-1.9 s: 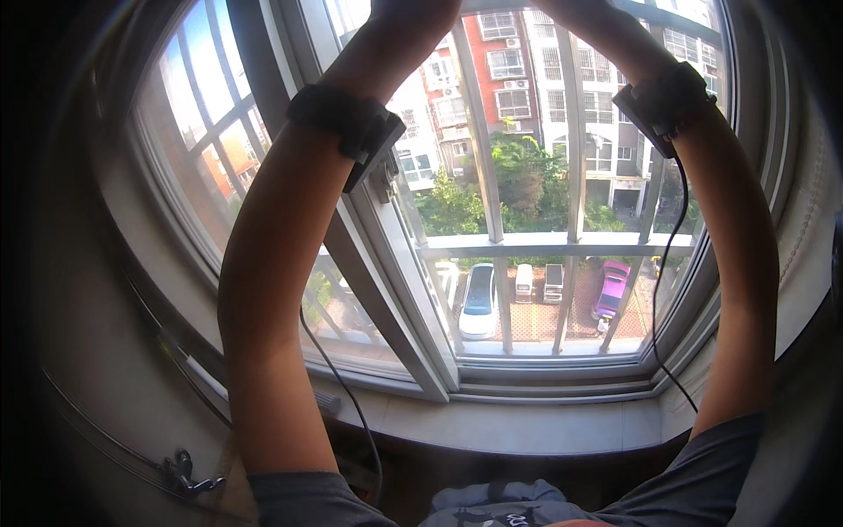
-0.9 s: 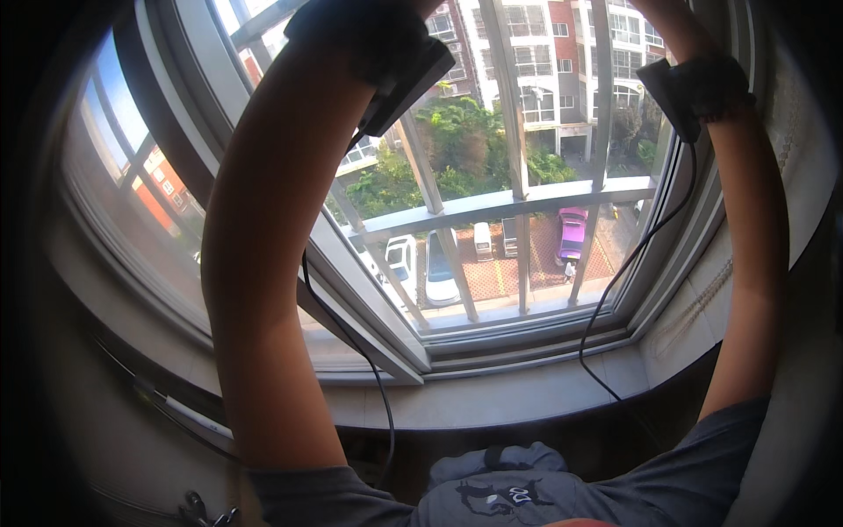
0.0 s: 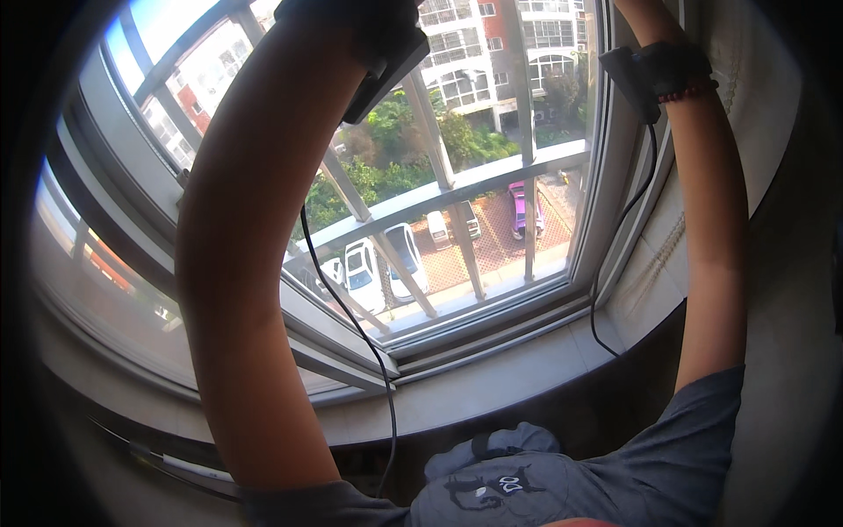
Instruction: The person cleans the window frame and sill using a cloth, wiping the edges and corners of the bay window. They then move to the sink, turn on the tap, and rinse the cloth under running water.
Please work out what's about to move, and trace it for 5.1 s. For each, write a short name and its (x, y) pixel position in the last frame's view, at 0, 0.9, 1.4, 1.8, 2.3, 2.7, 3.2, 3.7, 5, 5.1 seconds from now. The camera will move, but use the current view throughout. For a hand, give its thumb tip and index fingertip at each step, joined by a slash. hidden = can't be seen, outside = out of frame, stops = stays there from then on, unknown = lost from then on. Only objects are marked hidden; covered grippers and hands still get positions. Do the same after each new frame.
small grey cloth: hidden (570, 161) (497, 275) (527, 174) (511, 295) (472, 127) (462, 302) (371, 128) (416, 327) (417, 324)
left hand: outside (539, 167)/(545, 166) (475, 280)/(478, 279) (494, 200)/(501, 195) (497, 304)/(498, 303) (446, 137)/(443, 125) (445, 311)/(450, 302) (345, 142)/(338, 136) (398, 330)/(401, 322) (399, 330)/(401, 325)

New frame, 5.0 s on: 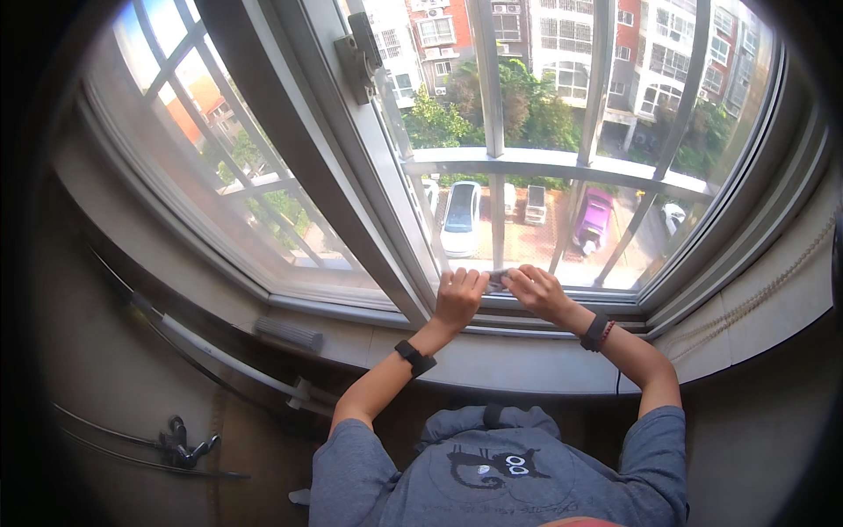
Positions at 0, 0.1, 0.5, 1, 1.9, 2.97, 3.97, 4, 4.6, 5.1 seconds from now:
small grey cloth: (497, 281) (499, 278) (458, 11) (467, 220) (438, 26) (417, 129) (465, 281) (468, 278) (467, 220) (451, 281)
left hand: (477, 276)/(484, 269) (479, 276)/(484, 272) (418, 30)/(423, 10) (455, 226)/(453, 231) (416, 28)/(406, 33) (412, 155)/(412, 161) (454, 297)/(454, 275) (453, 293)/(453, 271) (455, 240)/(458, 223) (471, 318)/(458, 285)
right hand: (517, 281)/(511, 273) (519, 279)/(511, 274) (490, 20)/(477, 8) (483, 233)/(478, 222) (460, 37)/(439, 32) (444, 156)/(425, 140) (480, 292)/(462, 282) (479, 286)/(461, 277) (491, 233)/(474, 217) (463, 297)/(454, 283)

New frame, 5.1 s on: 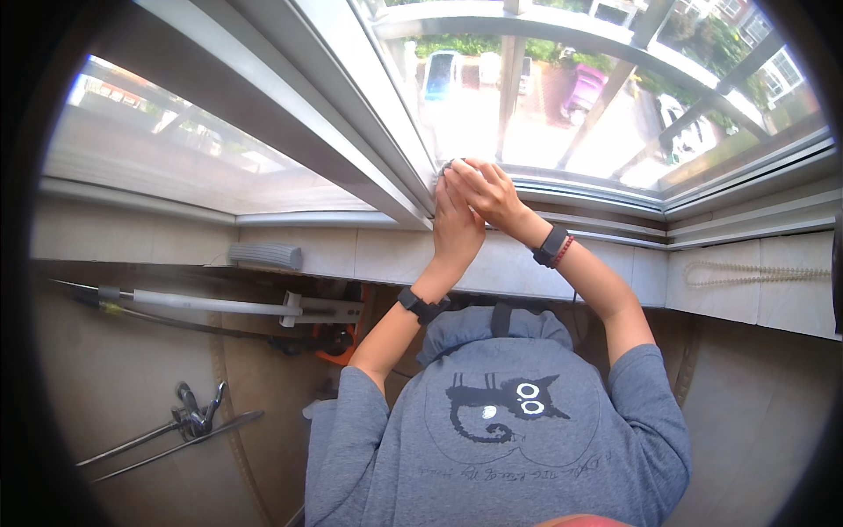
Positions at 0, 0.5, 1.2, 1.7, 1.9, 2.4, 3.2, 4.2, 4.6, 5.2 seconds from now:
small grey cloth: (447, 169) (498, 186) (535, 204) (548, 129) (542, 138) (534, 192) (564, 199) (651, 183) (618, 211) (642, 215)
left hand: (473, 211)/(456, 173) (508, 223)/(499, 188) (522, 214)/(527, 193) (516, 131)/(530, 118) (515, 142)/(528, 130) (523, 192)/(526, 190) (551, 199)/(553, 197) (629, 193)/(631, 192) (601, 209)/(603, 209) (627, 207)/(628, 207)
right hand: (464, 187)/(451, 172) (522, 203)/(514, 190) (547, 220)/(538, 210) (574, 146)/(561, 124) (567, 151)/(557, 133) (551, 202)/(543, 189) (579, 204)/(573, 196) (662, 198)/(659, 186) (628, 212)/(625, 204) (653, 219)/(649, 205)

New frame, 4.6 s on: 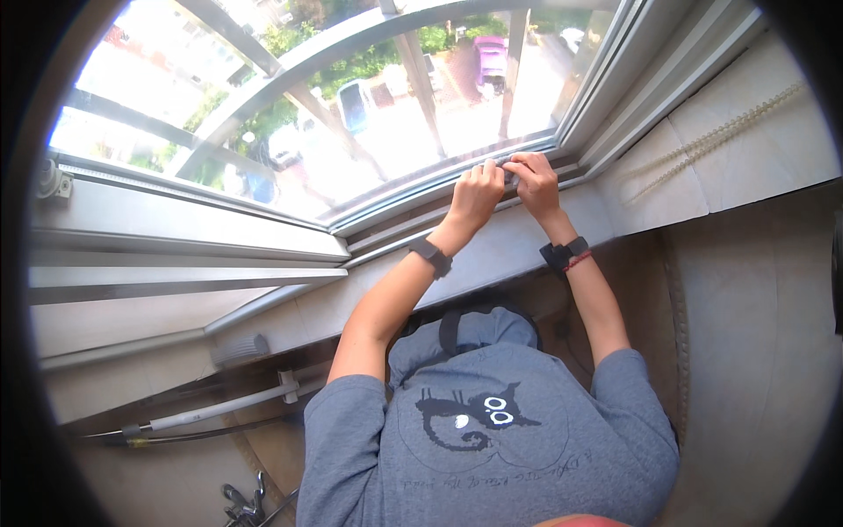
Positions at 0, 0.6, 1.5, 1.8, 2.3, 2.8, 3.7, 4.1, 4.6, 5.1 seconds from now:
small grey cloth: (508, 171) (536, 162) (563, 131) (548, 156) (547, 159) (462, 186) (358, 240) (388, 254) (428, 255) (360, 240)
left hand: (491, 178)/(492, 178) (516, 163)/(517, 162) (542, 133)/(555, 122) (528, 163)/(540, 145) (533, 169)/(536, 161) (449, 199)/(452, 183) (373, 255)/(363, 247) (390, 269)/(362, 257) (425, 271)/(406, 248) (360, 252)/(365, 246)
right hand: (520, 166)/(511, 162) (550, 160)/(537, 149) (570, 134)/(566, 121) (555, 153)/(552, 142) (547, 162)/(546, 150) (469, 185)/(464, 175) (366, 241)/(359, 242) (407, 246)/(389, 244) (436, 237)/(423, 237) (364, 246)/(368, 234)

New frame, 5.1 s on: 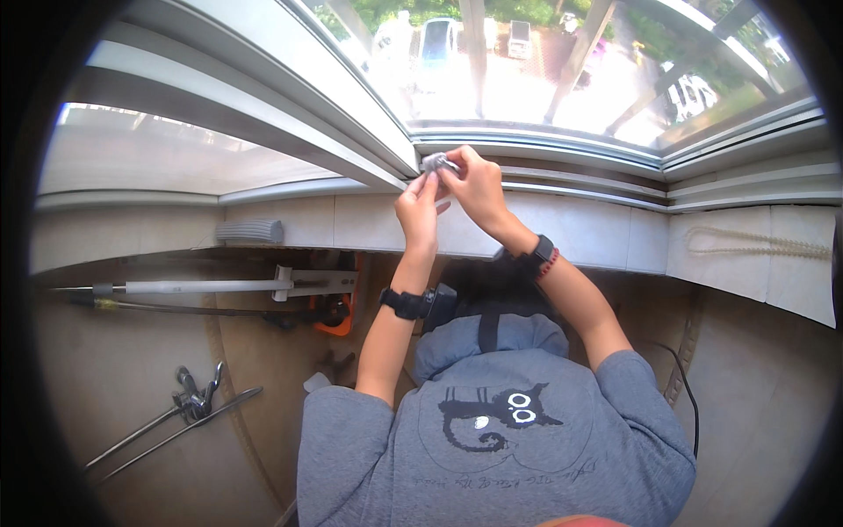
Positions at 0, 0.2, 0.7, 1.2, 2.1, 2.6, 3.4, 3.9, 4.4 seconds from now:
small grey cloth: (437, 163) (419, 146) (460, 150) (458, 161) (584, 235) (515, 251) (437, 329) (444, 381) (468, 448)
left hand: (432, 175)/(437, 171) (424, 165)/(431, 161) (463, 163)/(470, 164) (470, 167)/(478, 177) (582, 244)/(578, 226) (507, 260)/(502, 242) (424, 336)/(434, 322) (438, 378)/(448, 372) (457, 445)/(468, 438)
right hand: (441, 170)/(448, 161) (421, 152)/(426, 148) (464, 145)/(470, 149) (471, 158)/(476, 161) (592, 234)/(594, 229) (514, 254)/(521, 243) (432, 331)/(444, 327) (441, 387)/(451, 386) (460, 453)/(472, 444)

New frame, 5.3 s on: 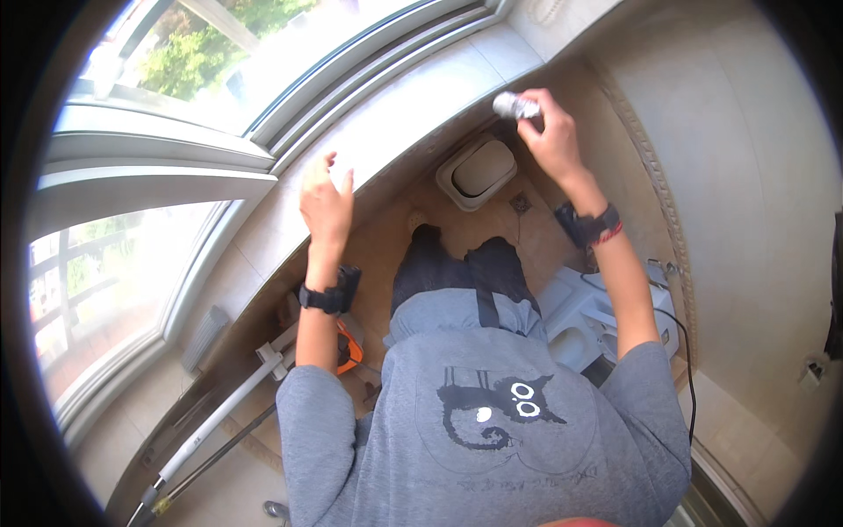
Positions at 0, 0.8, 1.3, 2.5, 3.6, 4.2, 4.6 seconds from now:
small grey cloth: (515, 107) (459, 39) (443, 50) (465, 36) (385, 73) (313, 137) (277, 170)
left hand: (351, 173)/(336, 158) (278, 184)/(276, 193) (268, 196)/(266, 208) (315, 149)/(303, 130) (323, 146)/(308, 129) (307, 193)/(285, 180) (299, 202)/(283, 190)
right hand: (522, 120)/(527, 102) (468, 33)/(466, 34) (460, 48)/(445, 43) (468, 31)/(465, 30) (399, 66)/(384, 64) (330, 130)/(319, 128) (290, 166)/(277, 164)

